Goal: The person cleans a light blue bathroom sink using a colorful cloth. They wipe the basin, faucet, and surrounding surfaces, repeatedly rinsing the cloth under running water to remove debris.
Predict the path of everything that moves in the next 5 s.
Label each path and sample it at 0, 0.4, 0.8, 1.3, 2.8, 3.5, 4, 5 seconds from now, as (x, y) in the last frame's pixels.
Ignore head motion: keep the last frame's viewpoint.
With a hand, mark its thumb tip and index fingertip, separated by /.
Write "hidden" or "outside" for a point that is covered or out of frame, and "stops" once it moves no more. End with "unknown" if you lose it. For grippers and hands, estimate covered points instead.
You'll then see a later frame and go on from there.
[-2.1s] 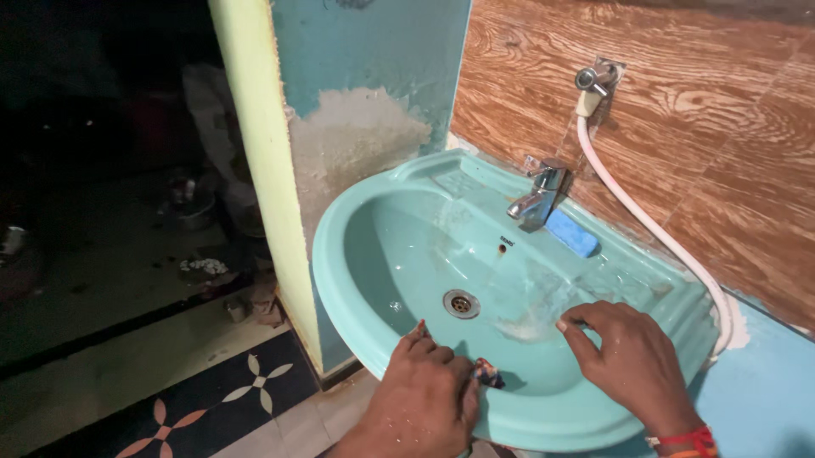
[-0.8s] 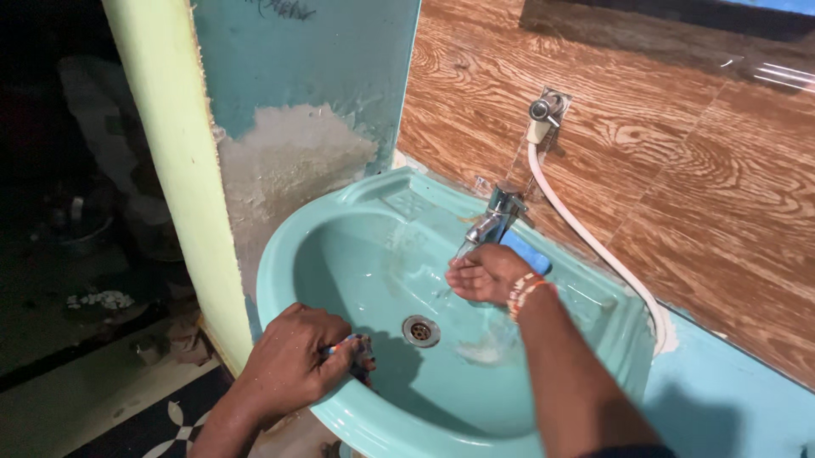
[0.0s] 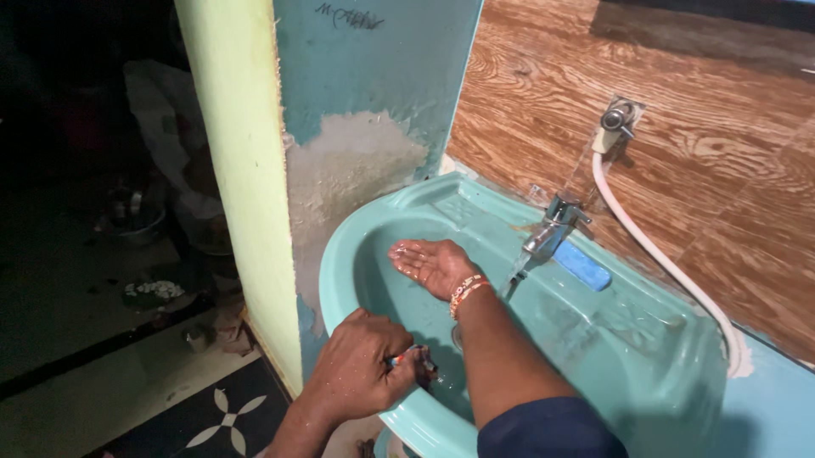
colorful patterned cloth: (420, 365) (424, 360) (426, 363) (429, 366) (420, 360) (417, 175) (447, 183) (449, 179)
chrome faucet handle: (568, 211) (568, 211) (568, 211) (568, 211) (558, 200) stops
left hand: (414, 358)/(394, 365) (410, 355)/(391, 358) (411, 355)/(389, 358) (415, 354)/(390, 361) (410, 345)/(392, 356) (432, 181)/(418, 186) (455, 165)/(445, 171) (452, 202)/(445, 174)
right hand: (422, 244)/(405, 247) (486, 268)/(478, 267) (490, 267)/(486, 268) (533, 274)/(537, 290) (543, 218)/(552, 235) (523, 309)/(533, 309) (518, 333)/(511, 317) (521, 352)/(518, 337)

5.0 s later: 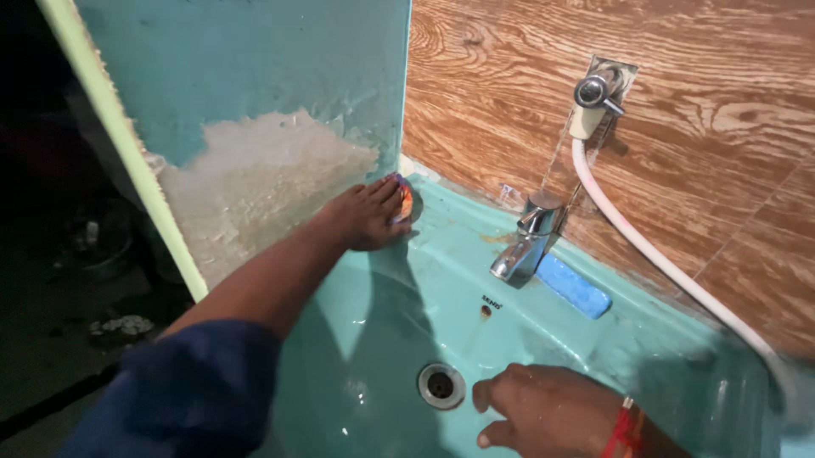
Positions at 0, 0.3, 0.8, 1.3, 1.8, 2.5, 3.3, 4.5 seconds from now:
colorful patterned cloth: (402, 200) (419, 194) (404, 234) (426, 226) (384, 247) (349, 244) (291, 381) outside
left hand: (407, 229)/(399, 193) (423, 226)/(416, 189) (399, 262)/(398, 234) (431, 253)/(422, 222) (358, 267)/(368, 232) (337, 247)/(326, 216) (272, 376)/(275, 331) outside
right hand: (489, 446)/(489, 415) (489, 452)/(496, 427) outside/(504, 436) (479, 456)/(493, 431) outside/(503, 437) (487, 444)/(502, 424) (485, 454)/(503, 436) outside/(454, 429)

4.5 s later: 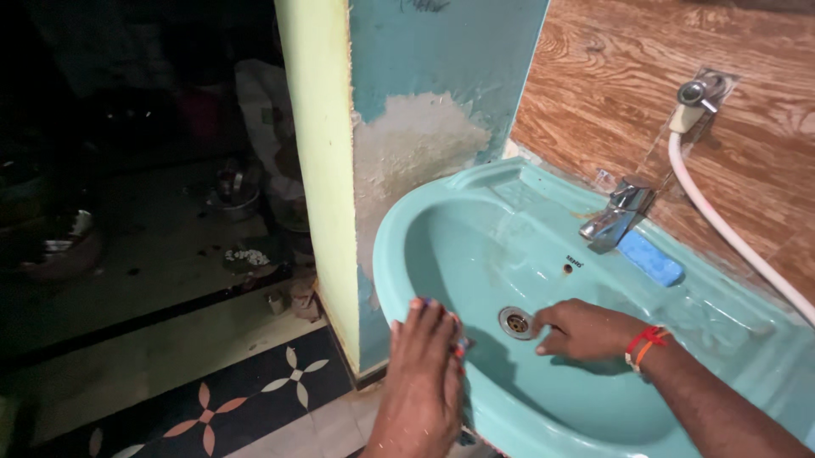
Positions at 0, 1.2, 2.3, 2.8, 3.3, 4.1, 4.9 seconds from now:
colorful patterned cloth: (457, 346) (469, 377) (377, 291) outside outside (710, 423) (526, 280)
left hand: (453, 363)/(448, 319) (416, 446)/(427, 425) (335, 405)/(339, 389) (377, 351)/(380, 332) (457, 313)/(455, 290) (539, 363)/(531, 314) (519, 271)/(517, 281)
right hand: (537, 355)/(537, 338) (487, 321)/(481, 306) (378, 281)/(383, 296) outside/(516, 409) (430, 388)/(472, 397) (653, 338)/(686, 364) (512, 308)/(508, 256)

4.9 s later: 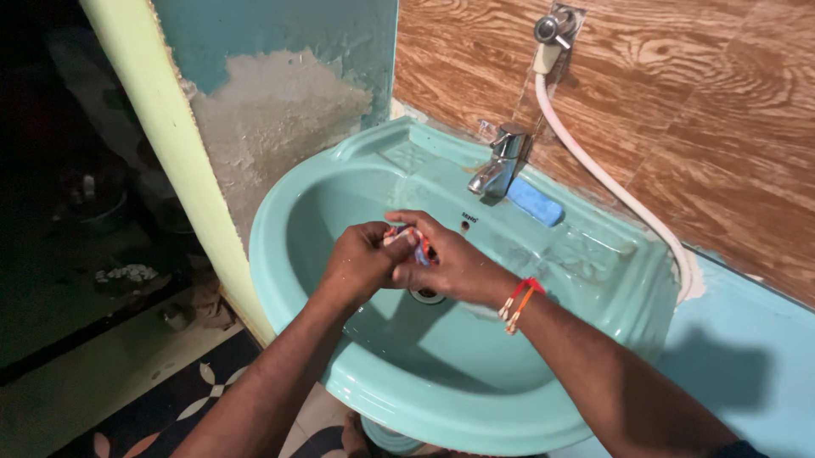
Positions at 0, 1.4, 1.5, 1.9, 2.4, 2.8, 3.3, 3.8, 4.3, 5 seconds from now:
colorful patterned cloth: (413, 244) hidden hidden hidden (422, 235) (431, 249) (412, 259) (411, 280) (410, 274) (432, 280)
left hand: (406, 237)/(408, 246) (382, 266)/(385, 242) (382, 266)/(384, 242) (382, 267)/(385, 245) (386, 267)/(385, 247) (410, 271)/(389, 255) (407, 265)/(404, 264) (416, 257)/(394, 271) (398, 262)/(391, 256) (407, 251)/(401, 255)
right hand: (397, 277)/(390, 223) (416, 230)/(433, 249) (418, 229)/(434, 249) (416, 215)/(430, 235) (411, 251)/(415, 244) (423, 240)/(420, 251) (420, 269)/(425, 260) (406, 282)/(407, 269) (431, 260)/(416, 257) (435, 243)/(430, 248)

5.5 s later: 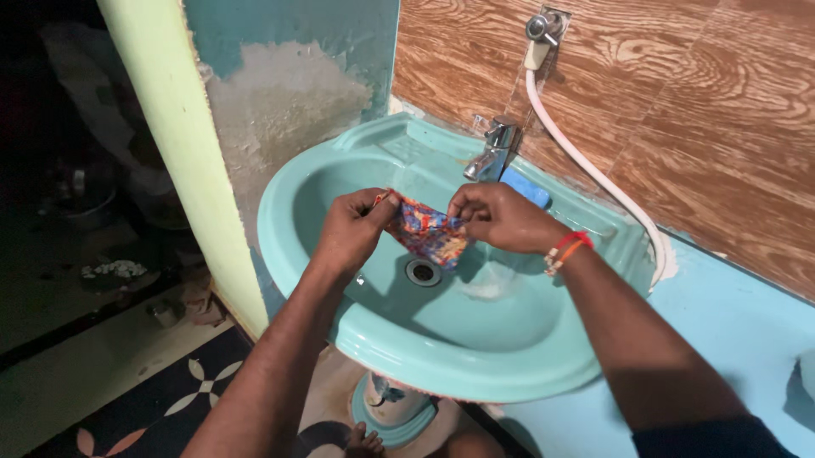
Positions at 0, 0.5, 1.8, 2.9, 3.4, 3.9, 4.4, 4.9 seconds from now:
colorful patterned cloth: (427, 230) (444, 376) (342, 307) (314, 188) (323, 172) (298, 223) (382, 325) (418, 340)
left hand: (394, 198)/(403, 208) (358, 394)/(379, 381) (336, 287)/(345, 283) (316, 193)/(315, 158) (316, 173)/(323, 152) (294, 238)/(280, 198) (416, 366)/(354, 312) (276, 348)/(255, 295)
right hand: (462, 231)/(451, 220) (506, 383)/(497, 375) (520, 256)/(495, 267) (513, 311)/(506, 284) (518, 303)/(512, 286) (474, 293)/(471, 284) (469, 293)/(469, 280) (306, 303)/(337, 298)

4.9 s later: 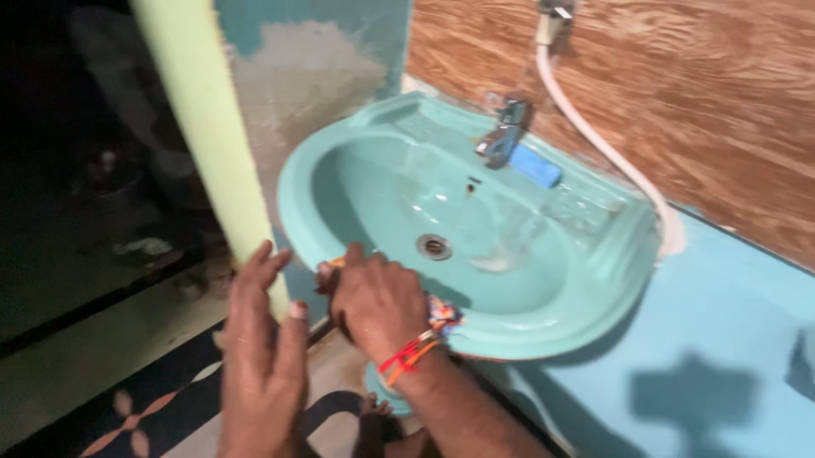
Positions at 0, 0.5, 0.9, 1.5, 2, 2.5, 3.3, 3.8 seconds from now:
colorful patterned cloth: (433, 312) (493, 344) (608, 317) (665, 250) (642, 293) (611, 373) (619, 334) (573, 370)
left hand: (298, 307)/(280, 257) (403, 223)/(403, 189) (423, 255)/(418, 224) (479, 299)/(475, 260) (487, 295)/(479, 271) (477, 292)/(466, 281) (457, 286)/(454, 285) (461, 291)/(460, 282)
right hand: (327, 271)/(357, 269) (481, 374)/(487, 295) (619, 315)/(637, 289) (672, 250)/(656, 234) (703, 325)/(659, 275) (646, 379)/(631, 329) (599, 332)/(577, 302) (510, 370)/(549, 369)

